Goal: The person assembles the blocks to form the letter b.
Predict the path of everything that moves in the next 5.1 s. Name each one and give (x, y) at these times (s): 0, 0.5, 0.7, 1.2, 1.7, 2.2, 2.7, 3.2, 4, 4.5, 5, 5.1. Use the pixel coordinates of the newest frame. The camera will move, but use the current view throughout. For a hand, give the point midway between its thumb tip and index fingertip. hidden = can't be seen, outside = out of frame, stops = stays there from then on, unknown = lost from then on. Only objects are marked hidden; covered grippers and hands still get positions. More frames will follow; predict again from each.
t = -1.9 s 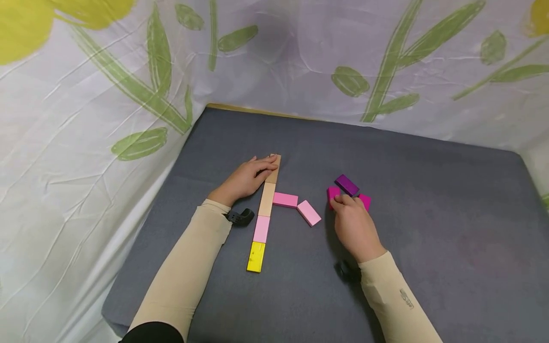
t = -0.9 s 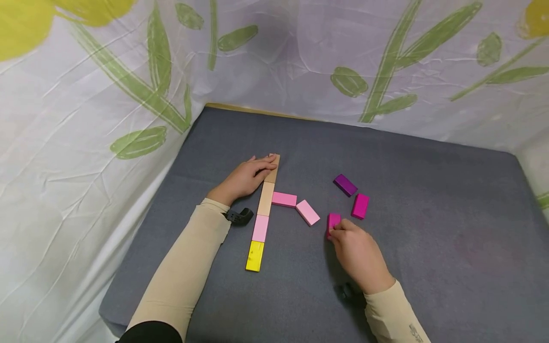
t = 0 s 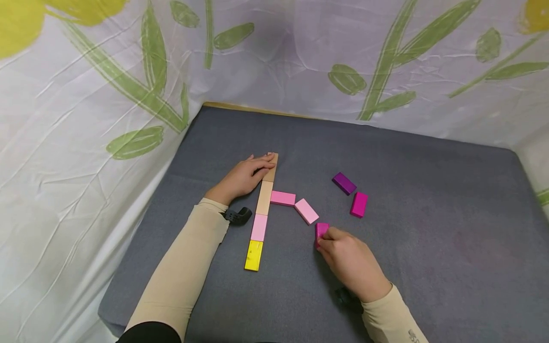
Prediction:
right hand: (313, 246) (309, 246) (308, 246) (308, 246) (308, 246) (308, 246) (308, 246) (307, 246) (339, 219) (349, 207) stops

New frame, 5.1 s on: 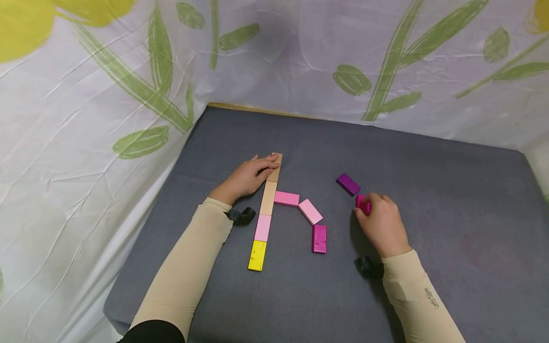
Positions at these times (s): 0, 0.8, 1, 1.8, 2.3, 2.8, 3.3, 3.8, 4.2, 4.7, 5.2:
magenta block: (364, 204) (352, 231) (351, 241) (336, 273) (312, 279) (295, 277) (282, 270) (278, 268) stops
right hand: (355, 206) (346, 233) (343, 244) (328, 279) (305, 286) (288, 282) (276, 277) (271, 274) stops

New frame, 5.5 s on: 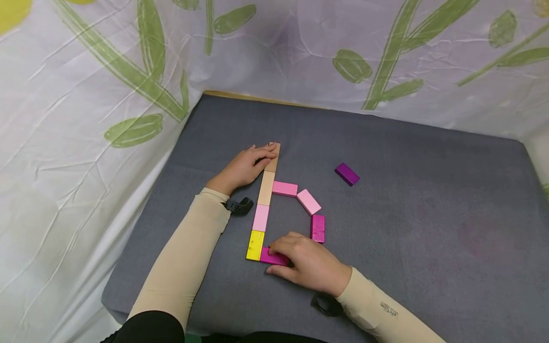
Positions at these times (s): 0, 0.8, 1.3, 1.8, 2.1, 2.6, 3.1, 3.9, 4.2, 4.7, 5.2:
purple block: (347, 173) (347, 173) (347, 173) (346, 174) (346, 181) (346, 189) (346, 194) (345, 201) (344, 208) (344, 223) (342, 244)
right hand: (263, 262) (298, 215) (329, 187) (338, 185) (340, 187) (336, 195) (335, 201) (337, 209) (337, 217) (337, 234) (334, 254)

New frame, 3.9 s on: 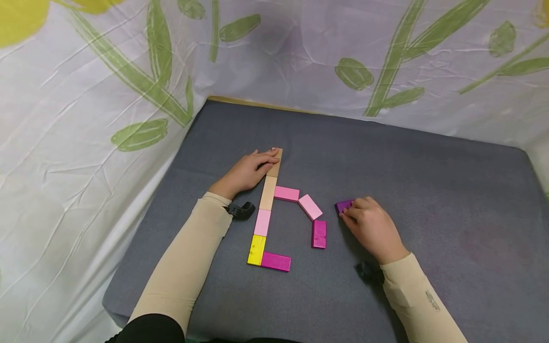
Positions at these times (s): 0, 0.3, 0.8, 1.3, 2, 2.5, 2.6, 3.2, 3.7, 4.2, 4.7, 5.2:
purple block: (347, 207) (346, 214) (346, 229) (344, 250) (328, 264) (312, 262) (311, 261) (306, 259) stops
right hand: (339, 215) (339, 223) (339, 239) (335, 260) (320, 274) (305, 274) (303, 273) (297, 271) (296, 270) (309, 246) (315, 231) (317, 230)

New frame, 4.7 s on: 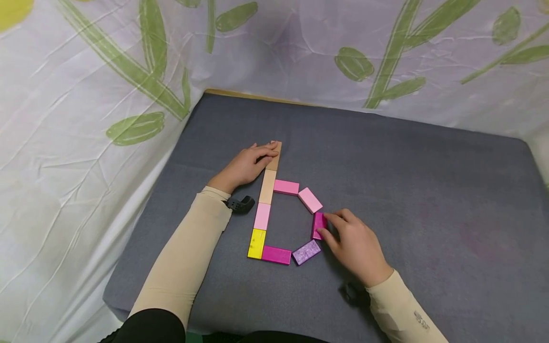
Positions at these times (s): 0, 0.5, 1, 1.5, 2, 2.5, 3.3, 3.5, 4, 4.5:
right hand: (316, 224) (317, 223) (317, 224) (316, 209) (308, 202) (310, 200) (311, 204) (314, 206) (315, 215) (312, 217)

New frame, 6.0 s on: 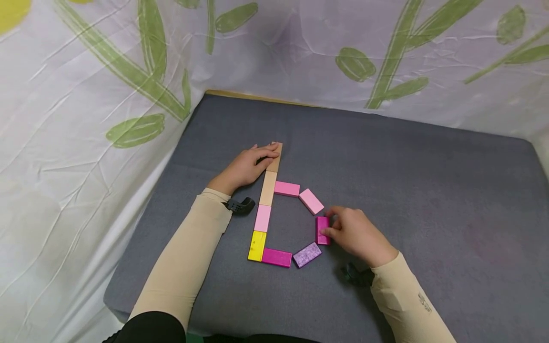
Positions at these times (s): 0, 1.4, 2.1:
right hand: (318, 226) (316, 261) (313, 258)

